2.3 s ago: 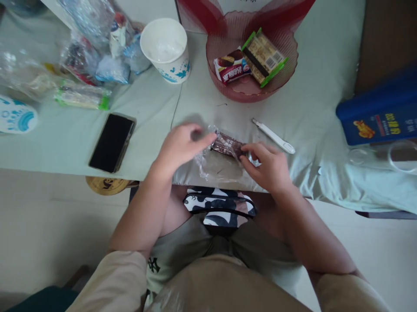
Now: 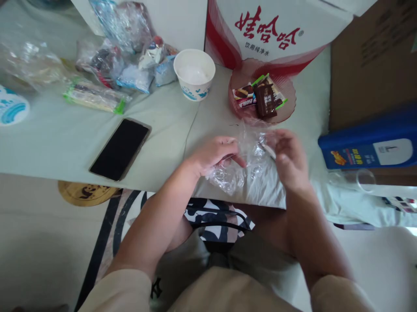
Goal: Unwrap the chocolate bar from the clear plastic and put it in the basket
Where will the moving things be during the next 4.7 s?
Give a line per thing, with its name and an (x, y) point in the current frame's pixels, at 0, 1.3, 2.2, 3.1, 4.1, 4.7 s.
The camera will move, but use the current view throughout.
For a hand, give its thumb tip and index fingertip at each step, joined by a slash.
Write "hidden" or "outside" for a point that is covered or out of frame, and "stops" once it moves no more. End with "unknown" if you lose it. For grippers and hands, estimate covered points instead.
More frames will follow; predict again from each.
clear plastic wrap: (241, 159) (262, 133) (252, 142) (255, 140) (250, 158) (242, 159)
left hand: (243, 152)/(231, 153) (239, 128)/(234, 130) (232, 136)/(227, 136) (212, 119)/(209, 136) (226, 123)/(218, 127) (221, 138)/(220, 127)

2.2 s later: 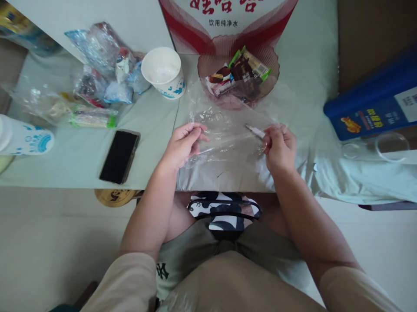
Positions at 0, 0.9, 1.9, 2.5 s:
clear plastic wrap: (228, 130) (226, 128) (229, 147) (226, 149)
left hand: (205, 128)/(204, 129) (167, 117)/(181, 133) (191, 117)/(192, 121) (199, 131)/(199, 120)
right hand: (272, 121)/(267, 135) (276, 132)/(275, 127) (270, 132)/(271, 134) (256, 155)/(259, 142)

